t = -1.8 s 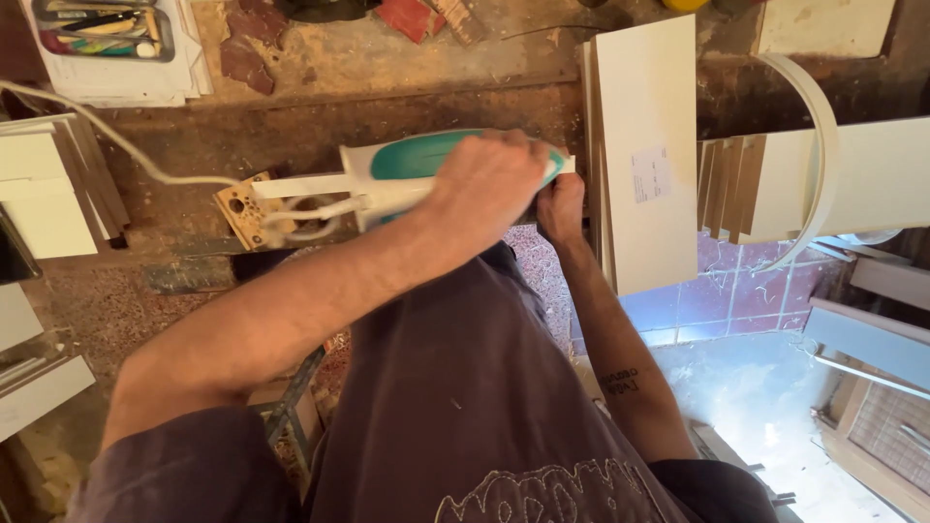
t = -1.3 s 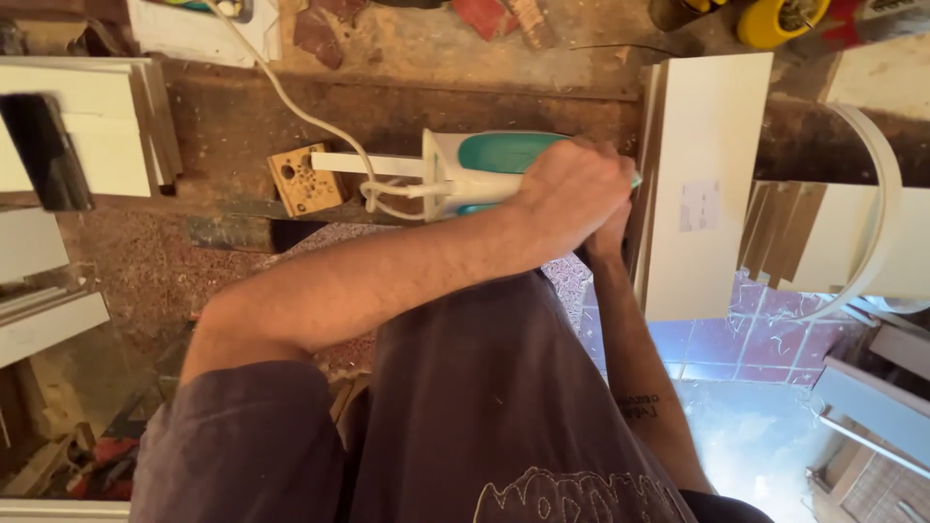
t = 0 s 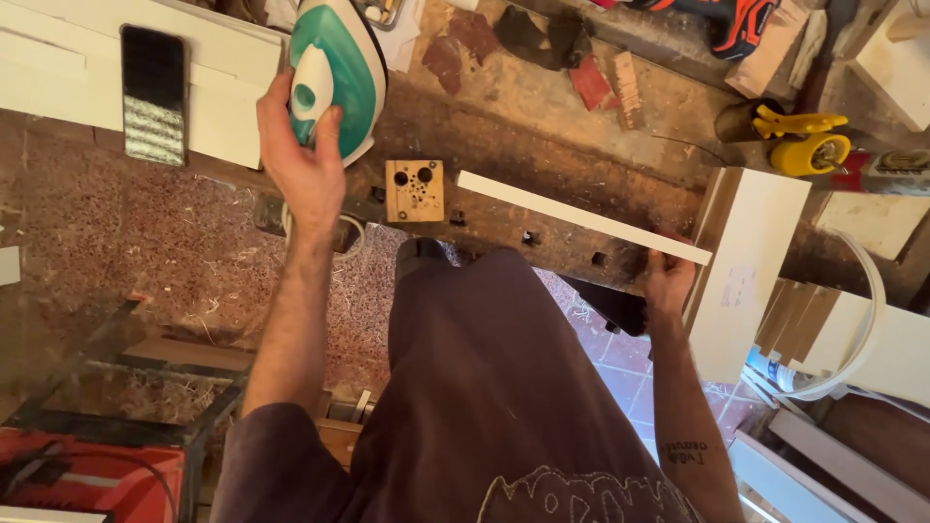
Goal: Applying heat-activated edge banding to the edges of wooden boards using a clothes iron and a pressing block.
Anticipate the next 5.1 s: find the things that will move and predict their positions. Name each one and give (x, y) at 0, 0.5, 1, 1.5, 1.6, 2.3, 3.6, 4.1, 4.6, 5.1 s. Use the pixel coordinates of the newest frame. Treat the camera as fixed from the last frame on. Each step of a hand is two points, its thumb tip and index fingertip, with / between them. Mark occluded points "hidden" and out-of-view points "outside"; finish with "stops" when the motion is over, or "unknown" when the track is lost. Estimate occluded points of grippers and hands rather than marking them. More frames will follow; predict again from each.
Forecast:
teal and white clothes iron: (334, 80) (312, 138) (299, 147) stops
wooden pressing block with holes: (414, 190) (414, 190) (426, 192) (465, 180) (471, 179) (712, 281) (699, 273) (647, 260) (482, 193) (715, 282)
white laminated board: (584, 218) (584, 217) (581, 220) (590, 222) (591, 221) (570, 230) (597, 225) (558, 218) (589, 226) (579, 223)
left hand: (330, 104)/(289, 75) (320, 168)/(268, 148) (429, 227)/(432, 153) (470, 220)/(508, 136) (474, 221)/(513, 139) (710, 300)/(776, 244) (691, 297)/(756, 240) (644, 263)/(681, 226) (475, 232)/(528, 146) (692, 292)/(757, 246)
right hand: (653, 245)/(662, 231) (653, 240)/(658, 229) (655, 241)/(664, 232) (667, 236)/(677, 231) (670, 238)/(680, 231) (663, 249)/(672, 239) (686, 255)/(693, 241) (676, 256)/(677, 243) (682, 253)/(683, 242) (674, 257)/(676, 244)

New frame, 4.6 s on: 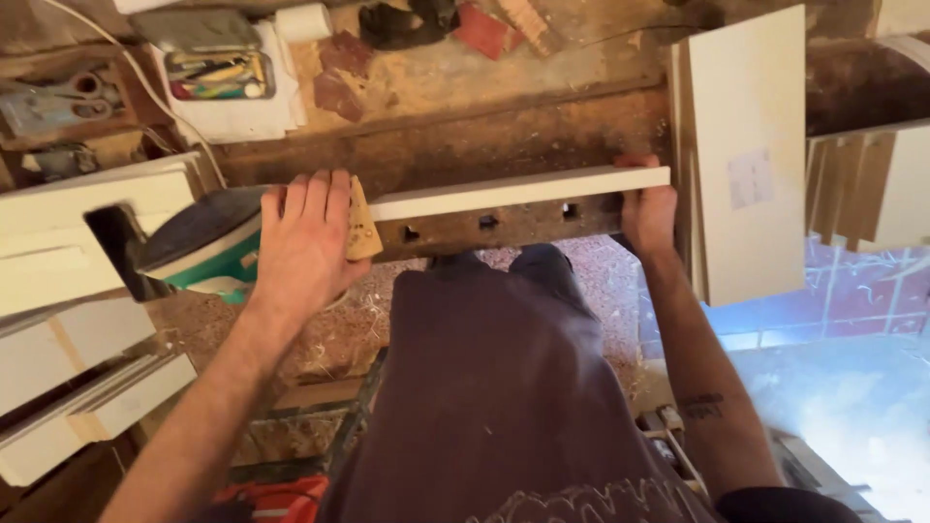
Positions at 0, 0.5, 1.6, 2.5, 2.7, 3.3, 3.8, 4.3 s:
wooden pressing block with holes: (355, 222) (655, 200) (351, 223) (318, 232) stops
white laminated board: (509, 190) (497, 192) (498, 198) (453, 291) (397, 413) outside outside outside
left hand: (356, 265)/(341, 173) (636, 221)/(681, 142) (344, 258)/(323, 197) (299, 427)/(305, 417) outside outside outside outside
right hand: (626, 172)/(618, 162) (628, 177)/(622, 163) (593, 185)/(600, 166) (657, 175)/(663, 140) (547, 253)/(533, 200) outside/(189, 513) outside outside

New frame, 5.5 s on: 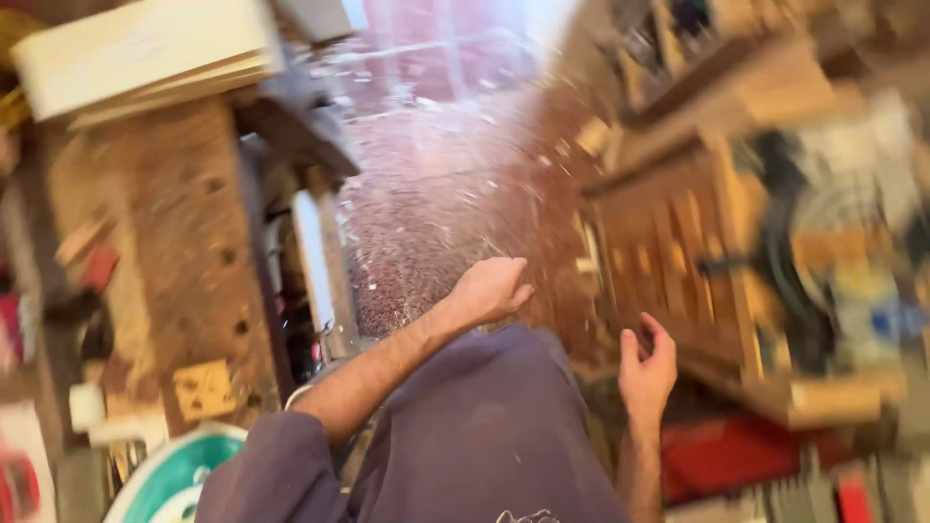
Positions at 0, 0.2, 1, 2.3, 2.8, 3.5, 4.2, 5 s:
white laminated board with label: (145, 51) (145, 51) (130, 60) (164, 276) (166, 271) stops
white edge banding strip: hidden hidden hidden outside outside outside (114, 291) (116, 278)
left hand: (531, 292)/(518, 279) (423, 256)/(414, 239) (251, 202)/(242, 210) (143, 299)/(139, 299) (148, 270)/(123, 285) outside (126, 390)/(134, 393) (142, 383)/(136, 394)
right hand: (629, 336)/(647, 321) (515, 236)/(516, 214) (166, 89)/(93, 25) outside outside outside (96, 170)/(93, 168) (84, 146)/(78, 139)

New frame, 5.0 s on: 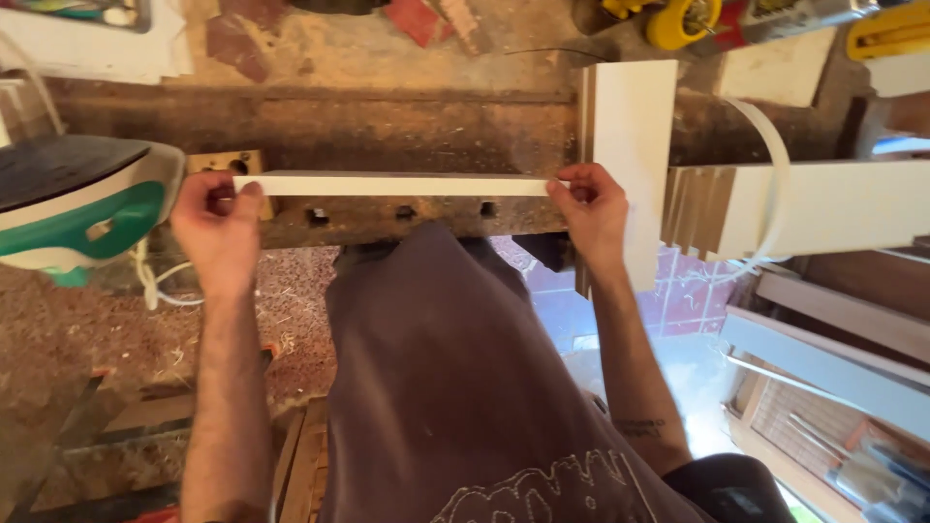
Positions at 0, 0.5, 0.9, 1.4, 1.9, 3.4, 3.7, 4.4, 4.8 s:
teal and white clothes iron: (84, 206) (84, 206) (84, 206) (84, 206) (84, 206) (218, 191) (263, 194) (403, 190) (444, 192)
white laminated board with label: (407, 176) (407, 176) (407, 176) (407, 176) (407, 176) (407, 176) (407, 176) (407, 176) (303, 185)
white edge banding strip: (400, 186) (405, 186) (386, 190) (374, 196) (309, 208) (416, 194) (454, 193) (588, 189) (412, 197)
left hand: (253, 184)/(237, 180) (245, 181)/(238, 174) (241, 183)/(239, 172) (239, 185)/(235, 170) (72, 290)/(14, 302) (275, 234)/(270, 175) (330, 231)/(331, 177) (491, 226)/(497, 182) (536, 226)/(547, 185)
right hand: (554, 185)/(562, 178) (553, 182)/(557, 175) (551, 182)/(558, 173) (382, 206)/(375, 197) (373, 200)/(366, 200) (428, 208)/(421, 205) (491, 208)/(483, 206) (568, 201)/(576, 185) (541, 198)/(550, 175)

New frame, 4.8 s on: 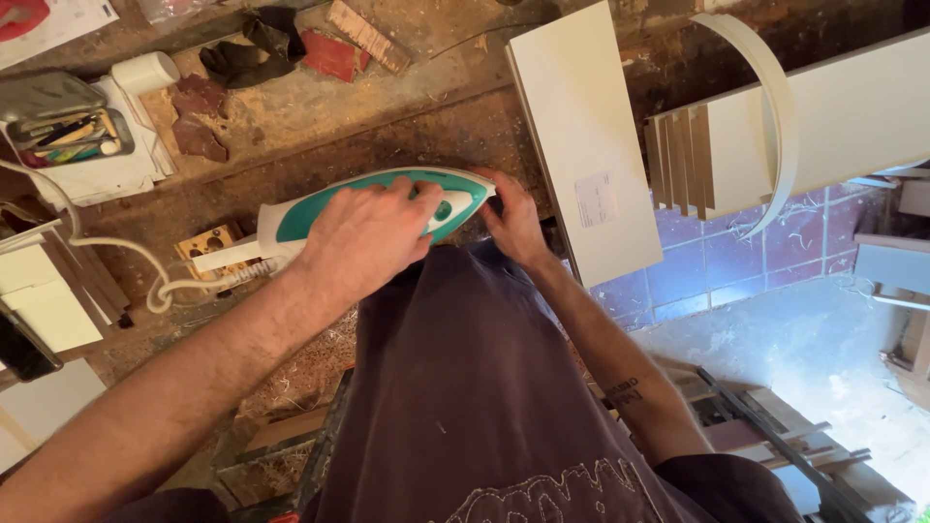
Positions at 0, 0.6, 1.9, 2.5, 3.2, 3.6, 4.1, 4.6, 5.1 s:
teal and white clothes iron: (371, 218) (413, 203) (422, 210) (421, 212) (380, 223) (338, 234) (377, 223) (182, 283) (100, 311)
white laminated board with label: (247, 244) (265, 237) hidden hidden (475, 192) (455, 188) (293, 229) (381, 212) (342, 224)
left hand: (425, 241)/(422, 197) (459, 229)/(459, 184) (468, 233)/(464, 187) (470, 228)/(465, 186) (428, 250)/(421, 207) (386, 264)/(382, 220) (426, 233)/(435, 211) (245, 301)/(247, 259) (168, 319)/(157, 281)
right hand: (472, 198)/(473, 172) (479, 198)/(478, 188) (482, 199)/(485, 192) (483, 197)/(484, 188) (483, 188)/(472, 178) (477, 188)/(468, 179) (470, 197)/(466, 191) (456, 195)/(450, 184) (444, 200)/(436, 189)

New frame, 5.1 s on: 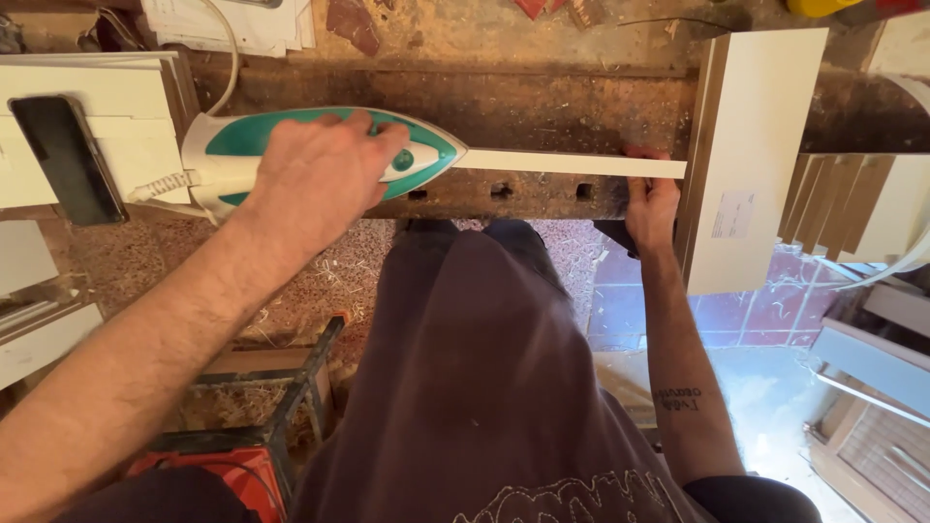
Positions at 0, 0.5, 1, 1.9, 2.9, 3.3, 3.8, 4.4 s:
teal and white clothes iron: (320, 160) (322, 151) (330, 164) (354, 153) (541, 159) (568, 149) (668, 160) (563, 153)
white laminated board with label: (501, 157) (508, 153) (503, 161) (518, 159) (638, 164) (638, 161) (451, 159) (639, 165)
left hand: (379, 194)/(389, 147) (385, 191)/(395, 145) (388, 197)/(396, 150) (420, 183)/(435, 155) (587, 182)/(608, 157) (598, 192)/(625, 146) (710, 185)/(733, 159) (606, 178)/(623, 156)
right hand: (633, 163)/(633, 149) (626, 169)/(638, 144) (632, 168)/(637, 150) (631, 167)/(637, 150) (650, 168)/(655, 155) (657, 166)/(663, 152) (633, 183)/(636, 174) (650, 167)/(652, 155)

